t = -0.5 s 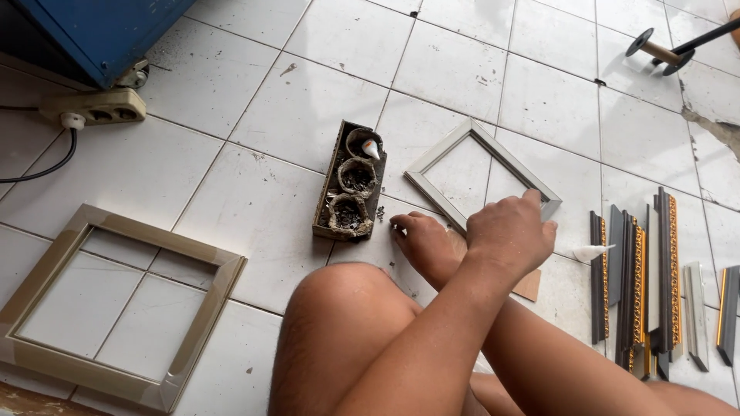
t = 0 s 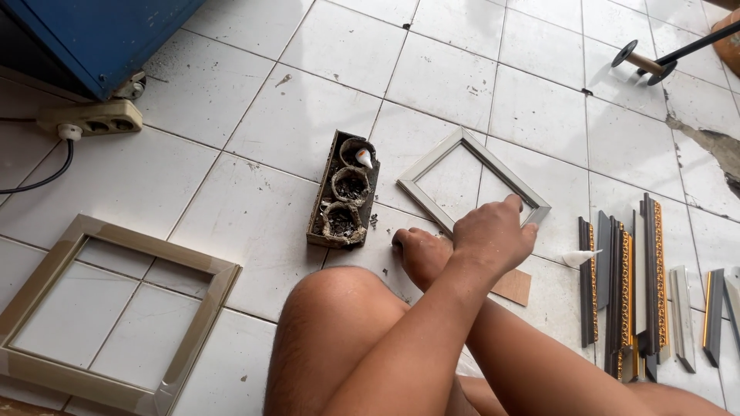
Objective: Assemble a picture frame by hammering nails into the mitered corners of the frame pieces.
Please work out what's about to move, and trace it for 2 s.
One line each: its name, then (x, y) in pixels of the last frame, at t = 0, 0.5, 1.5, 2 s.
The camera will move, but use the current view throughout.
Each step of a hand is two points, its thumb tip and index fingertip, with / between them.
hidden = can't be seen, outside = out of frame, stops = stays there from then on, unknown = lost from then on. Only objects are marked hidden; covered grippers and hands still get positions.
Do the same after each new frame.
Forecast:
small metal nail: hidden hidden (524, 255) (504, 257)
left hand: (526, 225)/(513, 212) (527, 234)/(516, 223) (519, 315)/(517, 280) (515, 315)/(508, 293)
right hand: (400, 248)/(399, 247) (492, 252)/(494, 251) (532, 259)/(526, 251) (510, 261)/(504, 253)

